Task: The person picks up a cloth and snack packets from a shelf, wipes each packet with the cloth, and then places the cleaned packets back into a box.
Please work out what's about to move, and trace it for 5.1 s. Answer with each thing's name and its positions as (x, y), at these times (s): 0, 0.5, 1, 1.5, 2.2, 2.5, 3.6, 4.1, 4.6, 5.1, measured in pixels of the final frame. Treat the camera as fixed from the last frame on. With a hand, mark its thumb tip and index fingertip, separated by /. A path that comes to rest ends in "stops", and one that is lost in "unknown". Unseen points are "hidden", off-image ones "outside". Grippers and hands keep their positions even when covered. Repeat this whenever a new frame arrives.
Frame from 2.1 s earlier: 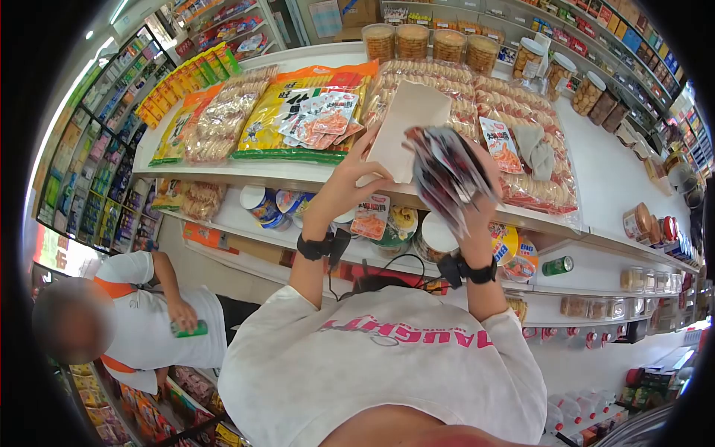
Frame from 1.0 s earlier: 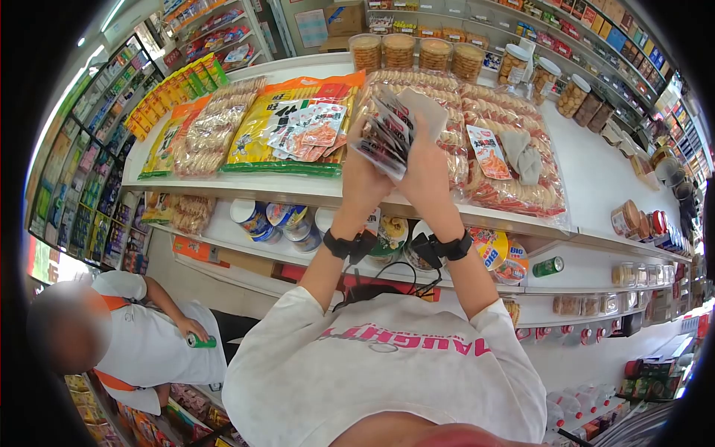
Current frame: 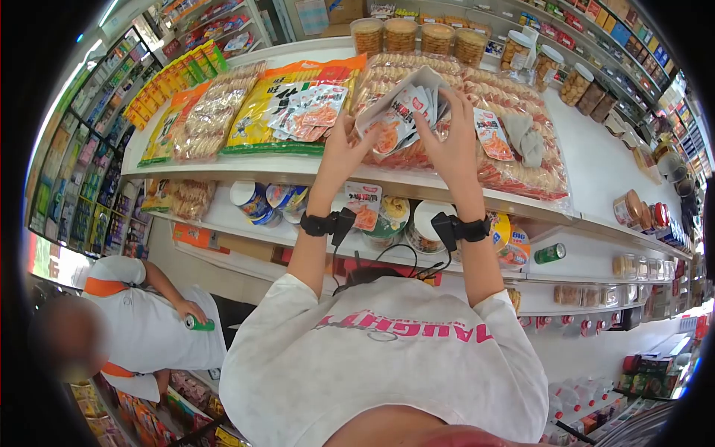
white and orange cardboard box: (400, 110) (406, 132) (402, 115) (409, 122) (398, 108) (399, 107) (398, 116) (395, 117) (393, 128) (396, 124)
thick stack of snack packets: (402, 118) (408, 145) (408, 124) (422, 134) (415, 119) (413, 117) (407, 122) (409, 121) (390, 130) (397, 124)
left hand: (379, 135)/(354, 108) (365, 134)/(362, 113) (410, 156)/(409, 122) (423, 174)/(412, 106) (415, 160)/(404, 98) (409, 160)/(408, 90) (417, 149)/(402, 90) (420, 162)/(400, 83) (379, 150)/(346, 94) (385, 140)/(371, 106)
right hand: (419, 117)/(442, 91) (431, 154)/(450, 145) (426, 122)/(444, 109) (449, 152)/(463, 150) (437, 118)/(445, 115) (431, 117)/(441, 108) (434, 119)/(436, 107) (429, 117)/(437, 93) (421, 120)/(428, 115) (405, 136)/(426, 105)

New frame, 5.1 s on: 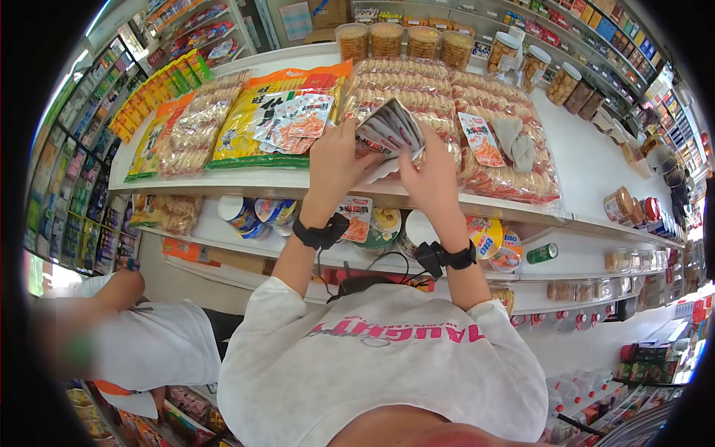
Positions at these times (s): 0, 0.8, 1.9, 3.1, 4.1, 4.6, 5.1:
white and orange cardboard box: (387, 136) (377, 104) (379, 106) (381, 101) (385, 107) (382, 104) (385, 98)
thick stack of snack packets: (388, 136) (377, 100) (380, 108) (380, 87) (386, 99) (382, 93) (385, 86)
white and orange snack packet: (355, 218) (355, 218) (349, 220) (379, 120) (384, 126) (382, 127) (383, 117)
left hand: (374, 152)/(360, 117) (362, 117)/(341, 95) (315, 184)/(320, 179) (398, 151)/(389, 139) (396, 167)/(394, 163) (397, 165)/(395, 160) (401, 152)/(393, 142)
right hand: (396, 148)/(417, 116) (438, 154)/(444, 139) (361, 216)/(370, 220) (397, 98)/(404, 88) (394, 119)/(415, 93) (391, 121)/(396, 101) (388, 103)/(397, 74)

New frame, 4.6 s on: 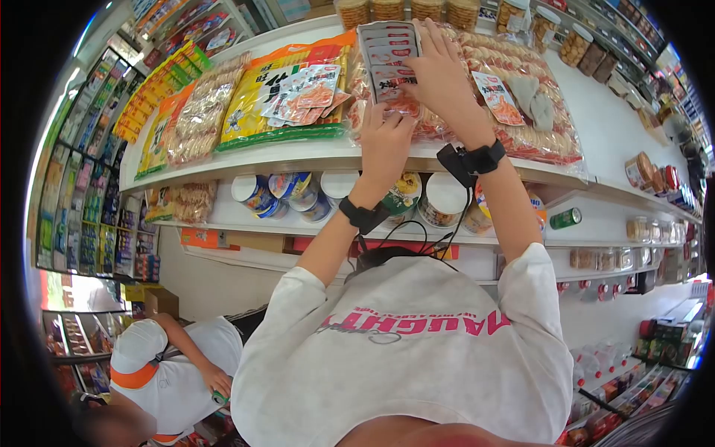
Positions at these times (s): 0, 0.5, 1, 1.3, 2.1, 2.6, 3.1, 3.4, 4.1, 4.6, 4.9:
white and orange snack packet: (498, 98) (498, 98) (495, 97) (514, 105) (403, 109) (478, 98) stops
small bunch of snack packets: (313, 89) (313, 89) (313, 89) (313, 89) (313, 89) (313, 89) (305, 96) (306, 90) (292, 90) (238, 211) (237, 216)
left hand: (413, 126)/(410, 121) (416, 113)/(406, 103) (419, 111)/(406, 90) (386, 130)/(378, 111) (319, 171)/(326, 170) (287, 137)/(293, 140) (269, 197)/(278, 196) (247, 226)/(255, 223) (253, 208)/(253, 200) (203, 233)/(212, 198) (204, 236)/(214, 199)
right hand: (403, 81)/(405, 61) (398, 63)/(404, 34) (491, 116)/(502, 99) (507, 107)/(512, 99) (439, 118)/(431, 112) (458, 120)/(460, 104) (277, 133)/(284, 79) (286, 129)/(291, 69) (287, 95)/(273, 76) (263, 224)/(222, 226) (261, 236)/(221, 229)

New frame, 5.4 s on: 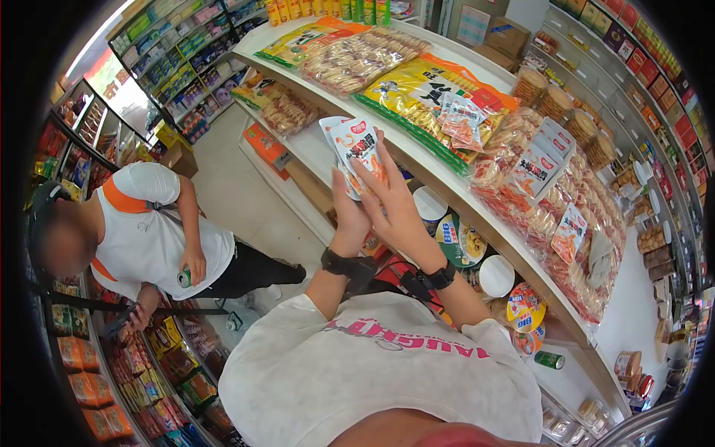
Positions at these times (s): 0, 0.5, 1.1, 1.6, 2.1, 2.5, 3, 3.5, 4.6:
small bunch of snack packets: (360, 155) (352, 175) (355, 180) (338, 189) (328, 195) (332, 193) (359, 173) (334, 151) (418, 151)
few white and orange snack packets: (460, 117) (460, 117) (460, 117) (460, 117) (457, 111) (462, 117) (372, 140) (349, 152) (431, 159)
left hand: (331, 164)/(362, 137) (329, 157)/(349, 139) (334, 159)/(344, 134) (325, 172)/(329, 149) (318, 173)/(322, 154) (325, 170)/(331, 156) (336, 143)/(346, 134) (336, 144)/(361, 127) (412, 142)/(424, 135)
right hand: (367, 195)/(356, 163) (355, 215)/(378, 160) (374, 224)/(376, 196) (374, 192)/(380, 168) (428, 118)/(462, 102) (453, 124)/(460, 115) (395, 163)/(386, 132) (362, 189)/(354, 150) (420, 170)/(442, 150)

